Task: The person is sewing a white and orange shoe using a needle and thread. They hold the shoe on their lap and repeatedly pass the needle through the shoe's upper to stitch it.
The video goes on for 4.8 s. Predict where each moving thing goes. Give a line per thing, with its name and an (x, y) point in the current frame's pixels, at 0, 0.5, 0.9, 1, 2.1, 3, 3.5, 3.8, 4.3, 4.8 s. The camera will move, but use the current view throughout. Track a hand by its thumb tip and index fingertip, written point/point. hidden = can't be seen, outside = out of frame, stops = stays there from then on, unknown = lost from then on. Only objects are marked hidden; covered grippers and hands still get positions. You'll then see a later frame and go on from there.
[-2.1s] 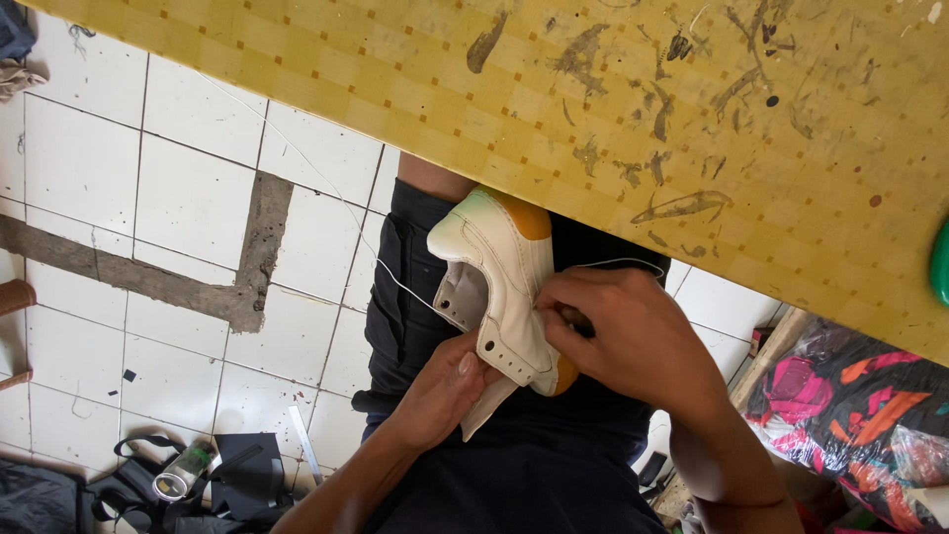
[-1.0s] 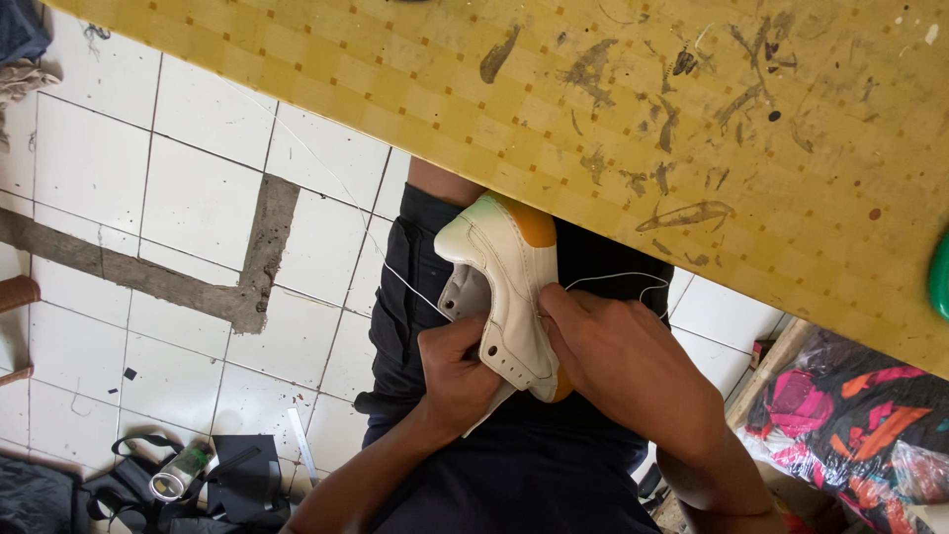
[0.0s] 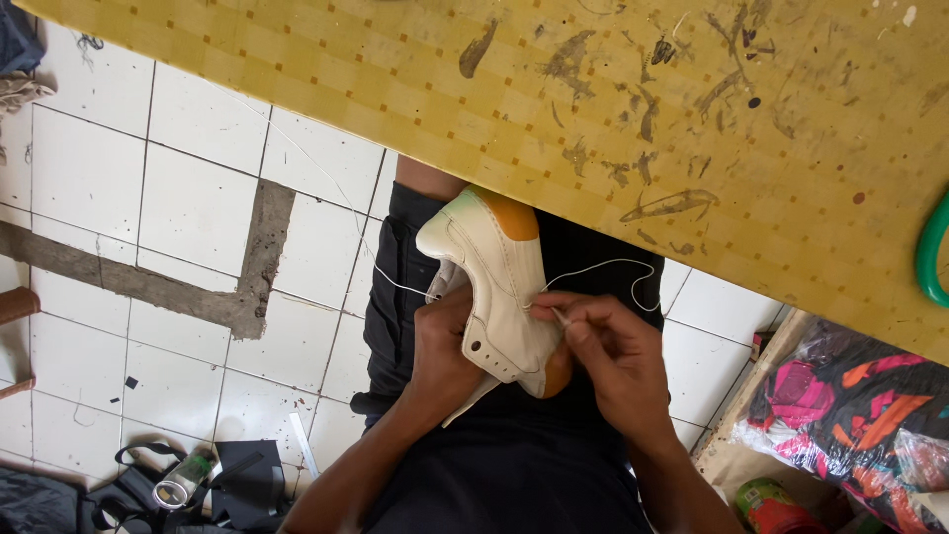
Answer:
white sewing thread: (575, 273) (571, 273) (564, 271) (563, 276) (588, 294) (598, 291) (595, 300) (596, 299) (571, 254) (571, 254)
stitching needle tool: (546, 307) (549, 316) hidden hidden hidden hidden hidden hidden (641, 339) (600, 329)
left hand: (511, 326)/(496, 345) (523, 329)/(493, 362) (516, 317)/(497, 346) (516, 313)/(499, 338) (479, 326)/(449, 364) (508, 332)/(508, 283) (506, 335)/(502, 325) (513, 330)/(509, 326) (507, 362)/(513, 350) (487, 338)/(473, 388)
right hand: (569, 330)/(561, 338) (568, 326)/(560, 334) (574, 365)/(565, 309) (562, 340)/(551, 329) (593, 344)/(614, 289) (538, 364)/(537, 306) (538, 365)/(554, 346) (542, 365)/(556, 344) (610, 318)/(625, 311) (544, 338)/(554, 304)

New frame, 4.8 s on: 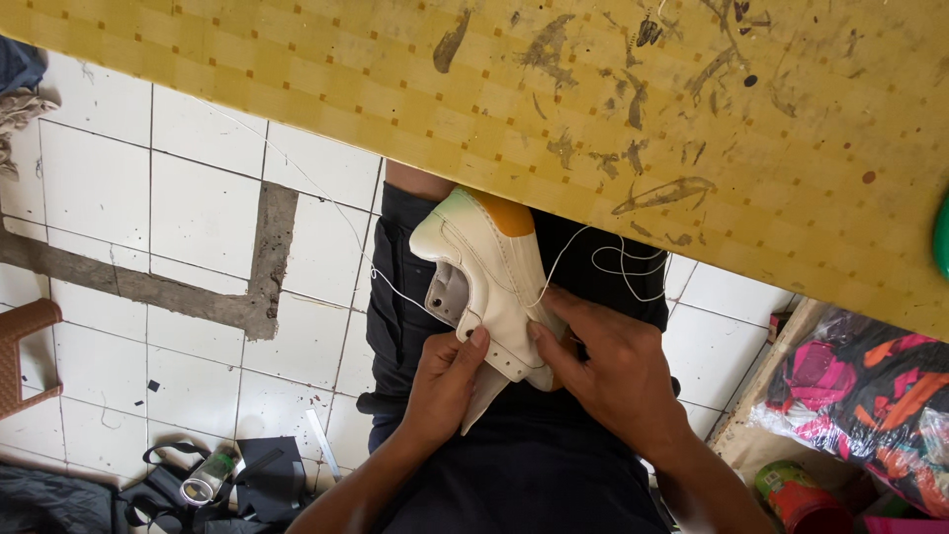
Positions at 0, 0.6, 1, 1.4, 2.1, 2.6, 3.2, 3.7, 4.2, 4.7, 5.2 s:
stitching needle tool: (596, 324) (541, 313) (539, 311) (539, 308) (539, 302) (529, 321) (532, 314) (535, 306) (530, 321) stops
left hand: (483, 337)/(471, 387) (479, 366)/(512, 343) (485, 361)/(519, 336) (495, 360)/(517, 350) (498, 357)/(517, 325) (486, 357)/(500, 342) (513, 377)/(516, 333) (527, 368)/(526, 311) (490, 348)/(507, 357) (500, 362)/(511, 353) (481, 346)/(487, 387)
right hand: (538, 336)/(547, 301) (557, 333)/(539, 314) (558, 329)/(537, 314) (557, 322)/(545, 305) (576, 322)/(538, 312) (548, 348)/(528, 322) (554, 336)/(526, 316) (567, 323)/(530, 303) (553, 347)/(528, 320) stops

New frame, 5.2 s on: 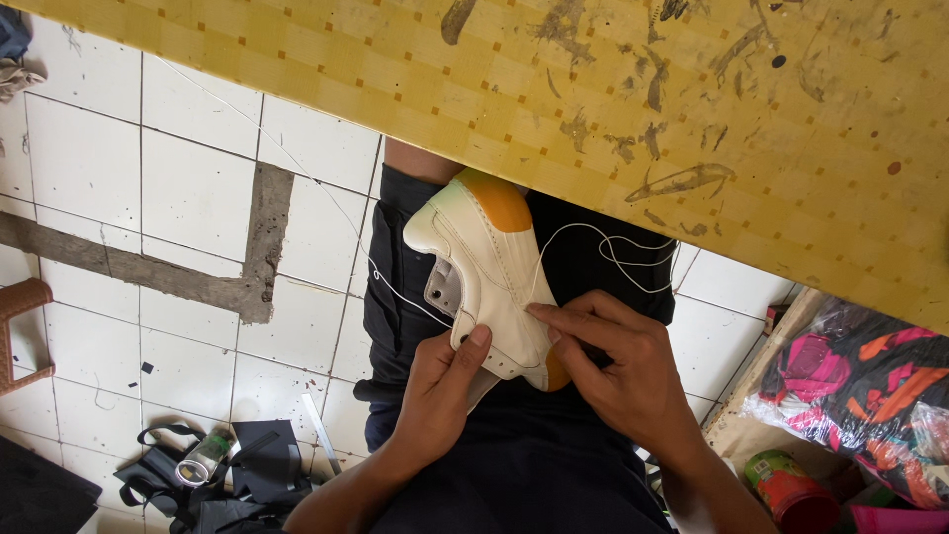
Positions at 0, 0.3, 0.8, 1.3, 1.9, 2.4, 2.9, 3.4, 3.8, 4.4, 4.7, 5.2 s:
white and orange shoe: (491, 279) (492, 279) (497, 278) (496, 278) (503, 283) (499, 284) (505, 282) (508, 282) (513, 282) (504, 280) (512, 277) (512, 281)
white sewing thread: (560, 230) (560, 230) (560, 230) (560, 230) (560, 218) (559, 218) (555, 216) (565, 215) (575, 270) (563, 313) (575, 296) (558, 273)
stitching needle tool: (535, 310) (537, 309) (538, 307) (555, 315) hidden hidden hidden hidden (614, 297) hidden hidden hidden
left hand: (484, 336)/(490, 378) (486, 336)/(492, 378) (490, 334)/(500, 372) (494, 335)/(493, 381) (467, 338)/(455, 341) (466, 341)/(467, 338) (507, 316)/(509, 299) (516, 328)/(522, 293) (508, 307)/(507, 279) (422, 291)/(442, 313) (533, 336)/(515, 304) (515, 325)/(502, 335)
right hand: (558, 336)/(531, 313) (560, 334)/(532, 312) (564, 329)/(531, 312) (540, 319)/(554, 325) (555, 316)/(567, 325) (535, 317)/(564, 326) (547, 313)/(570, 320) (549, 317)/(543, 310) (658, 325)/(630, 320) (597, 320)/(590, 327) (598, 304)/(589, 306) (571, 308)/(561, 302)

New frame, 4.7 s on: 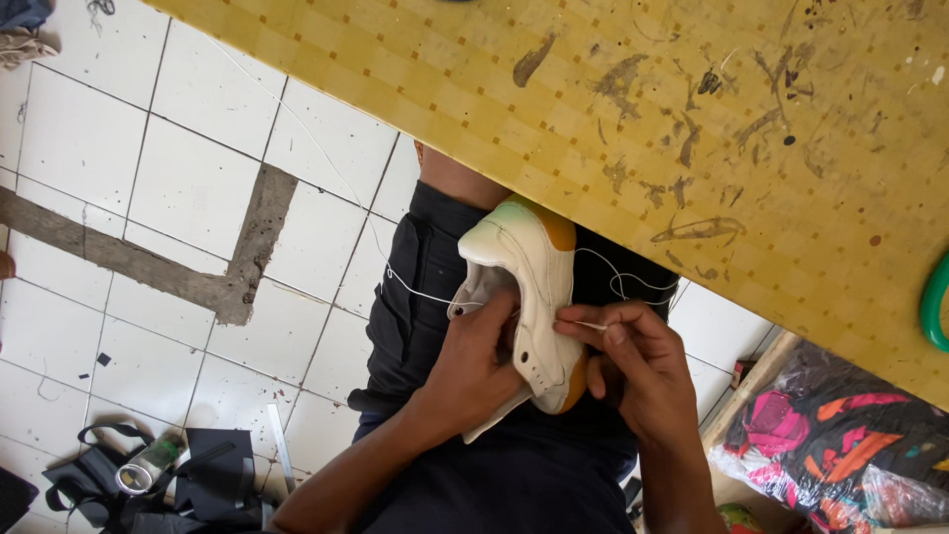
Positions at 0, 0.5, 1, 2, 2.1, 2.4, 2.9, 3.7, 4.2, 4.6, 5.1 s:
white and orange shoe: (532, 301) (535, 304) (524, 303) (513, 300) (518, 302) stops
white sewing thread: (589, 325) (579, 302) (578, 293) (589, 354) (585, 358) (579, 327) (590, 345) (597, 330) (619, 280) stops
left hand: (549, 358)/(534, 326) (533, 346)/(519, 354) (526, 350)/(522, 346) (441, 296)/(399, 335) (425, 322)/(393, 359) (491, 311)/(501, 326) (544, 350)/(532, 349) (527, 346)/(529, 346) (526, 364)/(490, 399) (505, 361)/(524, 383) (494, 360)/(531, 375)
right hand: (610, 334)/(600, 336) (584, 336)/(576, 329) (563, 351)/(559, 350) (541, 383)/(606, 388) (544, 383)/(601, 393) (546, 387)/(552, 325) (550, 383)/(567, 363) (572, 383)/(576, 340) (593, 356)/(609, 336) (553, 362)/(574, 336) (575, 363)/(560, 337)

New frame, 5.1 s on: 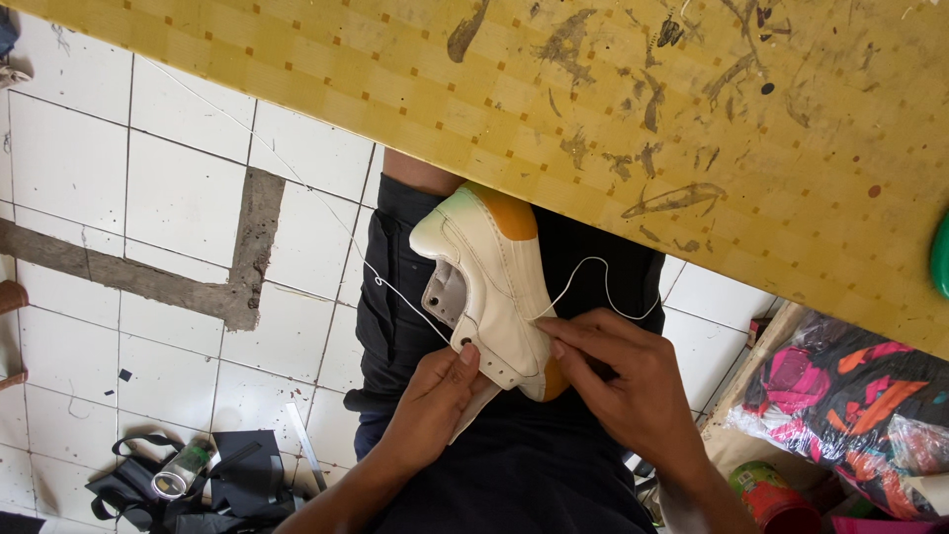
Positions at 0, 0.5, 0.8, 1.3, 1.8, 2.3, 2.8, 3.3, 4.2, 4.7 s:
white sewing thread: (574, 271) (574, 271) (574, 271) (574, 271) (574, 271) (546, 253) (546, 255) (548, 261) (553, 266) (550, 279)
stitching needle tool: (540, 325) (538, 326) (539, 324) (540, 320) (558, 321) (539, 315) hidden hidden hidden hidden
left hand: (474, 354)/(517, 365) (470, 356)/(507, 359) (473, 354)/(512, 359) (479, 350)/(516, 360) (504, 372)/(520, 366) (490, 352)/(488, 366) (503, 348)/(490, 365) (520, 326)/(522, 331) (526, 332)/(493, 348) (516, 340)/(488, 368)
right hand: (557, 351)/(538, 325) (560, 348)/(536, 327) (563, 349)/(536, 327) (564, 341)/(536, 327) (544, 329)/(546, 336) (546, 328)/(569, 335) (544, 332)/(564, 337) (556, 323)/(537, 324) (594, 388)/(580, 320) (559, 305)/(538, 306)

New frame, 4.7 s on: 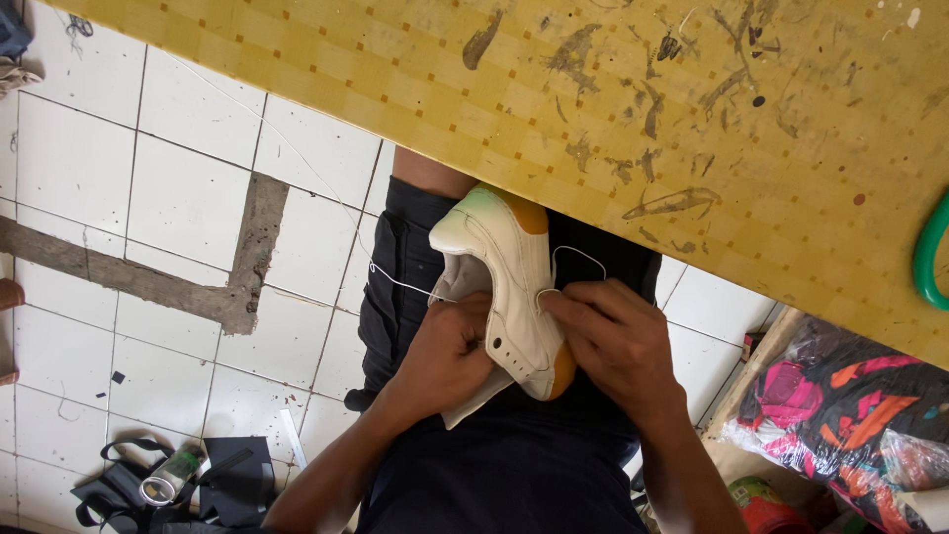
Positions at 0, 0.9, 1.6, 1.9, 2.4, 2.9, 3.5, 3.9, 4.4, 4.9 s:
white and orange shoe: (509, 291) (504, 294) (499, 290) (500, 290) (499, 291) (502, 290) (503, 290) (463, 297) (459, 290) (461, 289)
white sewing thread: (555, 274) (573, 311) (538, 342) (563, 331) (560, 334) (576, 257) (574, 264) (557, 275) (535, 261) (553, 265)
left hand: (518, 340)/(490, 368) (491, 335)/(490, 376) (465, 316)/(471, 291) (517, 337)/(515, 330) (508, 341)/(506, 341) (502, 341)/(522, 331) (461, 320)/(463, 358) (357, 304)/(275, 264) (376, 339)/(371, 375) (465, 317)/(476, 290)
right hand: (560, 307)/(540, 307) (577, 369)/(598, 297) (539, 365)/(525, 364) (536, 371)/(557, 350) (535, 369)/(560, 360) (538, 352)/(560, 311) (535, 405)/(550, 305) (550, 384)/(560, 314) (561, 352)/(565, 294) (563, 353)/(570, 300)

